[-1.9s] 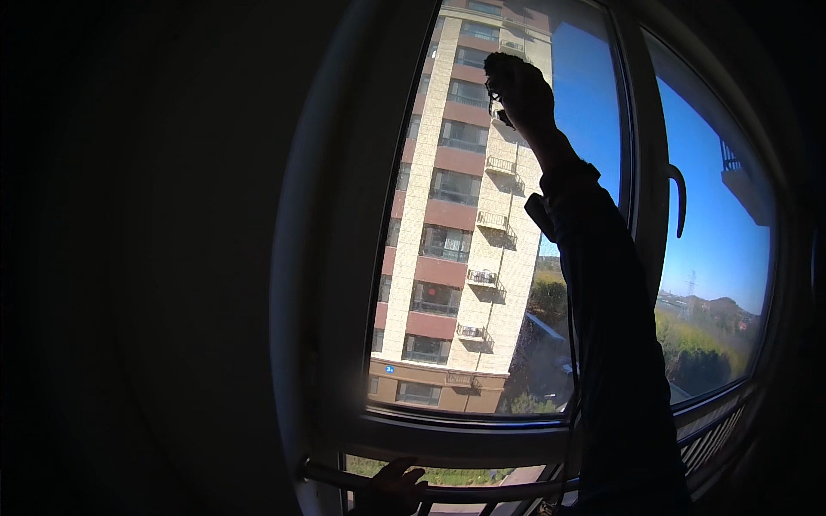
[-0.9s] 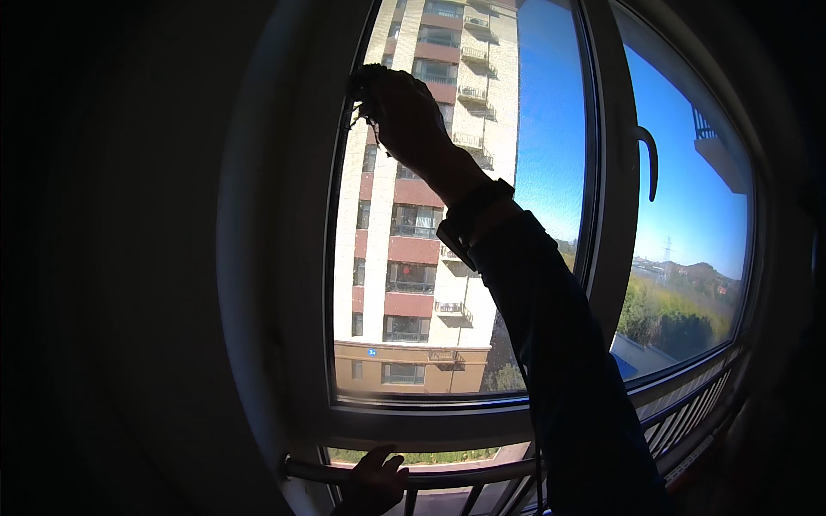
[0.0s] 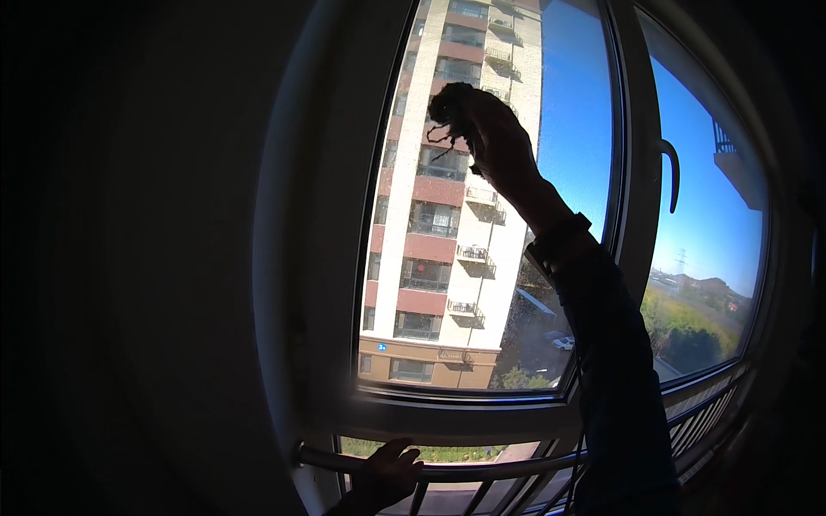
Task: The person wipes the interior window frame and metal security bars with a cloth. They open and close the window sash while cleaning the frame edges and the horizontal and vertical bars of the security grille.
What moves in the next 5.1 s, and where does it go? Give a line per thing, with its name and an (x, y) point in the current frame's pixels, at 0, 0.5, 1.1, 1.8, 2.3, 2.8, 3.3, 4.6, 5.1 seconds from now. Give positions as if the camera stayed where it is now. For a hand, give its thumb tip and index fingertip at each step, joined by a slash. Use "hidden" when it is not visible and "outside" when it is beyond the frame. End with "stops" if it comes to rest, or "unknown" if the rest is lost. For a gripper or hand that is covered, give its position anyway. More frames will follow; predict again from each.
gray frayed cleaning cloth: (449, 106) (395, 14) (333, 253) (345, 364) (614, 146) (620, 113) (615, 193) (578, 382) (536, 413)
left hand: (421, 466)/(416, 454) (426, 465)/(422, 453) (424, 461)/(421, 454) (411, 464)/(408, 463) (412, 464)/(406, 455) (405, 463)/(398, 449) (523, 480)/(536, 456) outside/(624, 514) unknown
right hand: (460, 124)/(453, 100) (397, 26)/(403, 16) (352, 265)/(333, 250) (346, 373)/(333, 365) (622, 147)/(615, 127) (619, 113)/(625, 100) (631, 179)/(616, 184) (591, 388)/(584, 379) (551, 420)/(538, 414)

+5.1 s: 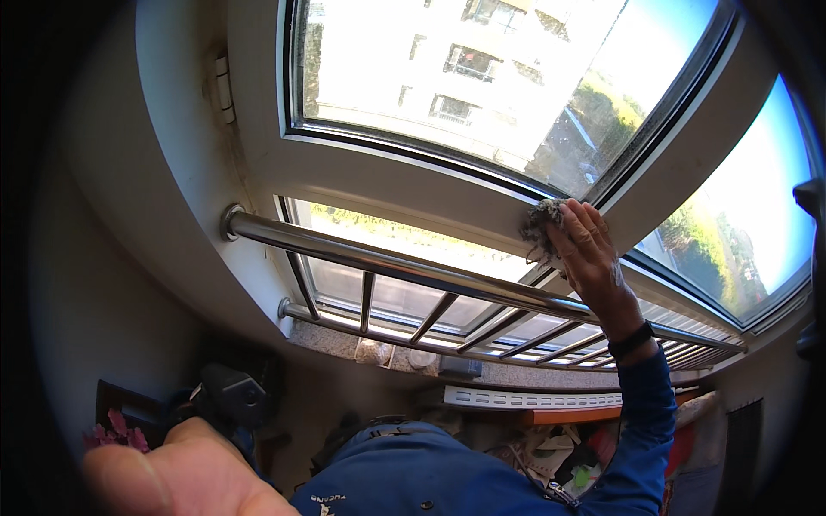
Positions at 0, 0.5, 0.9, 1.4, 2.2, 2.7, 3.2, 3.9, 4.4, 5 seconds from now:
gray frayed cleaning cloth: (543, 224) (400, 178) (261, 181) (271, 223) (554, 293) (621, 310) (666, 321) (664, 321) (643, 331) (597, 339)
right hand: (559, 243)/(545, 227) (423, 196)/(405, 179) (286, 197)/(268, 181) (293, 243)/(293, 232) (544, 314)/(567, 290) (606, 324)/(629, 306) (670, 318)/(675, 317) (663, 321)/(670, 322) (628, 327)/(650, 332) (589, 332)/(601, 338)

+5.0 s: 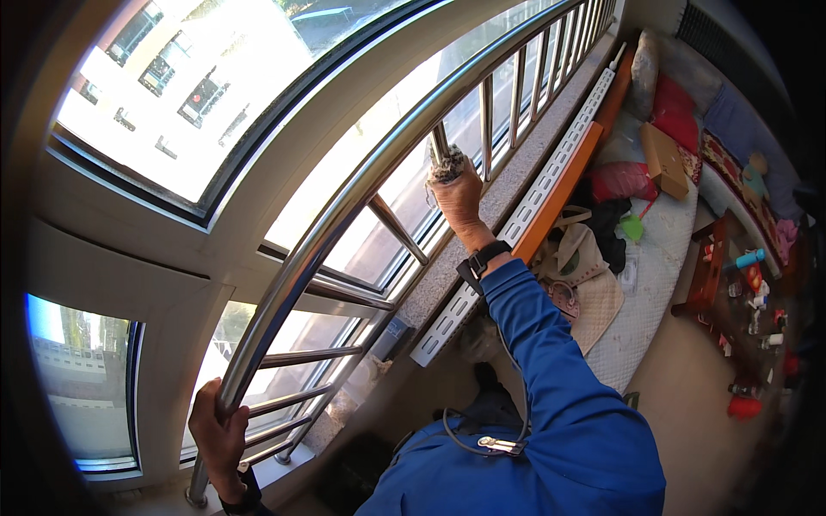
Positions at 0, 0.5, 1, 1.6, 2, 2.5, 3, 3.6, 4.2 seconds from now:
gray frayed cleaning cloth: (445, 165) (455, 207) (460, 192) (408, 221) (420, 246) (433, 246) (419, 252) (431, 245) (351, 271)
left hand: (240, 416)/(219, 384) (241, 416)/(219, 387) (245, 411)/(218, 384) (240, 414)/(217, 384) (240, 414)/(217, 383) (243, 411)/(219, 382) (245, 407)/(219, 380) (246, 403)/(218, 377) (250, 397)/(220, 371)
right hand: (428, 172)/(446, 159) (442, 208)/(452, 200) (442, 192)/(454, 187) (379, 237)/(388, 224) (398, 256)/(410, 243) (409, 265)/(426, 257) (415, 261)/(418, 237) (412, 257)/(421, 234) (342, 296)/(342, 273)

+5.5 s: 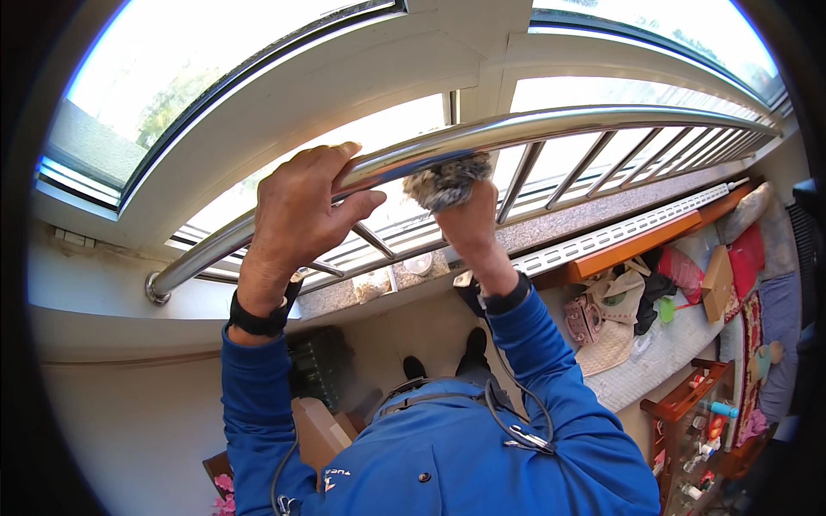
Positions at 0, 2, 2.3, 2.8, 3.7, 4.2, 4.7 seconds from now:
gray frayed cleaning cloth: (445, 182) (453, 235) (428, 214) (355, 221) (396, 247) (336, 263) (357, 262)
left hand: (373, 197)/(355, 150) (372, 176)/(351, 142) (354, 169)/(342, 141) (299, 319)/(292, 299) (363, 385)/(360, 374) (353, 387)/(348, 377) (345, 401)/(340, 393)
right hand: (423, 193)/(433, 169) (443, 235)/(450, 224) (405, 226)/(434, 199) (342, 229)/(355, 219) (387, 235)/(382, 235) (329, 279)/(323, 247) (352, 272)/(354, 258)

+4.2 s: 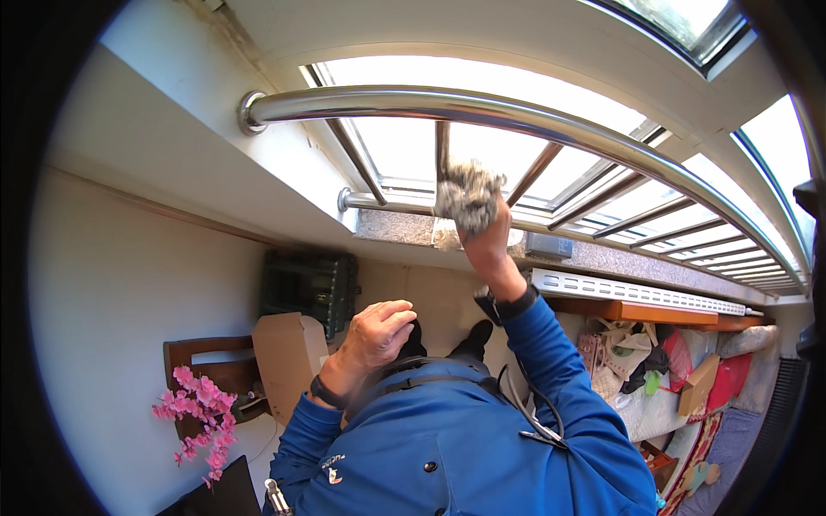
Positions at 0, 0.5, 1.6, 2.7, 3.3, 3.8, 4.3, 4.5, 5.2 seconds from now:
gray frayed cleaning cloth: (467, 196) (444, 205) (363, 136) (381, 196) (427, 203) (471, 225) (467, 232) (500, 248) (565, 224)
left hand: (410, 328)/(412, 316) (381, 339)/(382, 329) (373, 341)/(372, 329) (359, 342)/(359, 331) (362, 337)/(361, 325) (366, 338)/(366, 325) (377, 335)/(378, 321) (380, 329)/(382, 315) (455, 216)/(474, 206)
right hand: (449, 207)/(464, 175) (435, 213)/(442, 201) (350, 153)/(360, 126) (383, 208)/(394, 194) (437, 219)/(436, 198) (477, 226)/(481, 208) (476, 241)/(469, 224) (509, 246)/(517, 230) (562, 235)/(579, 222)

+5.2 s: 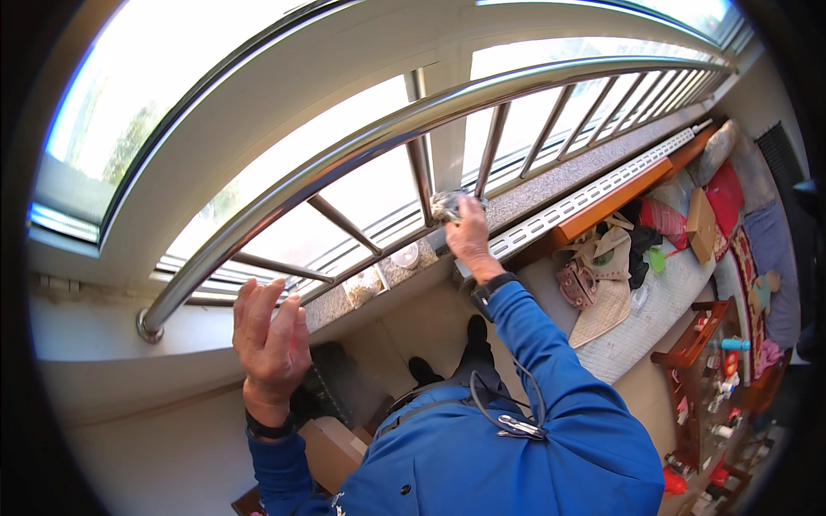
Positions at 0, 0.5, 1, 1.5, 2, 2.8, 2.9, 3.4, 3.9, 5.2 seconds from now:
gray frayed cleaning cloth: (448, 206) (492, 211) (504, 200) (541, 182) (549, 170) (587, 152) (575, 162) (538, 179) (520, 193) (355, 298)
left hand: (296, 310)/(294, 297) (338, 192)/(352, 164) (368, 162)/(385, 106) (347, 173)/(365, 111) (319, 185)/(334, 120) (310, 188)/(324, 128) (319, 186)/(330, 127) (332, 178)/(341, 118) (370, 163)/(381, 105) (365, 402)/(356, 392)
right hand: (453, 218)/(458, 195) (500, 207)/(502, 198) (511, 192)/(515, 189) (554, 179)/(557, 178) (550, 155)/(556, 157) (591, 137)/(588, 140) (584, 145)/(580, 145) (550, 165)/(541, 164) (530, 181)/(528, 180) (357, 264)/(342, 277)

